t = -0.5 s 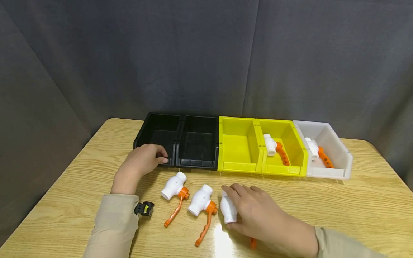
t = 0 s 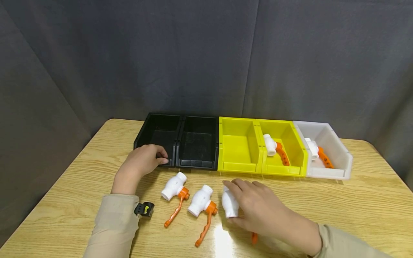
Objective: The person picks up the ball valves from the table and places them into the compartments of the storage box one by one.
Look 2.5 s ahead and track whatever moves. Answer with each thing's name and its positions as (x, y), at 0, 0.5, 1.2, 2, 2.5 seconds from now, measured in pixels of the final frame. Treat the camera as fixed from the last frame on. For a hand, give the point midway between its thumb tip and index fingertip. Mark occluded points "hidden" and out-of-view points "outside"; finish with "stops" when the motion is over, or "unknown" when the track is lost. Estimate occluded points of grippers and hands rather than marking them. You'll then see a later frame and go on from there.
white ball valve with orange handle: (233, 203) (234, 196) (239, 183) (242, 169) (242, 161)
right hand: (226, 197) (227, 190) (234, 180) (238, 167) (237, 160)

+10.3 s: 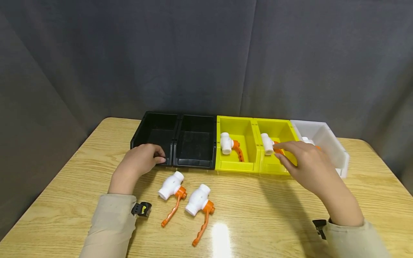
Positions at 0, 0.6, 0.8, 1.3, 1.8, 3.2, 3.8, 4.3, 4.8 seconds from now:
left hand: (167, 157) (168, 157) (167, 157) (167, 157) (167, 157) (167, 152) (169, 140) (175, 134) (185, 141)
right hand: (272, 151) (292, 147) (298, 147) (308, 150) (308, 156) (308, 168) stops

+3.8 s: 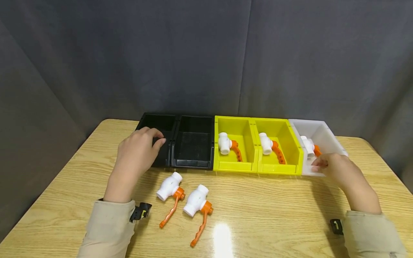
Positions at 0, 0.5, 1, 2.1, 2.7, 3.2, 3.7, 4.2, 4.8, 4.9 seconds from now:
left hand: (167, 140) (172, 135) (182, 142) (203, 188) (207, 206) (207, 205) (205, 205) (205, 205) (205, 201) (206, 200)

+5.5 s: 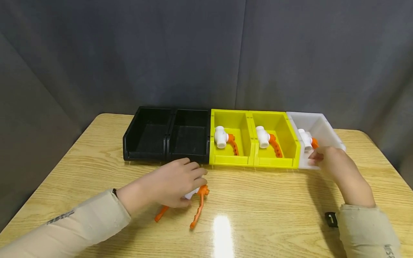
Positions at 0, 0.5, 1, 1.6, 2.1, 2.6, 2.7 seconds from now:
white ball valve with orange handle: (194, 189) (187, 179) (181, 167) (181, 154) (183, 142) (184, 136) (185, 134)
left hand: (200, 188) (194, 178) (190, 167) (189, 156) (190, 145) (191, 139) (191, 138)

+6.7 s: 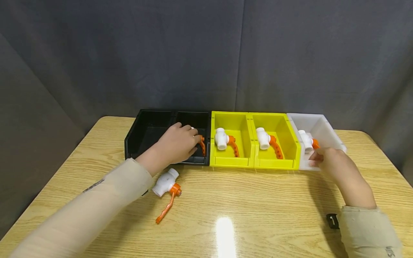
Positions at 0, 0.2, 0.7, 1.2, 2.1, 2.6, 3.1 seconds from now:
left hand: (200, 144) (199, 145) (197, 154) (194, 167) (178, 183) (174, 184) (174, 186)

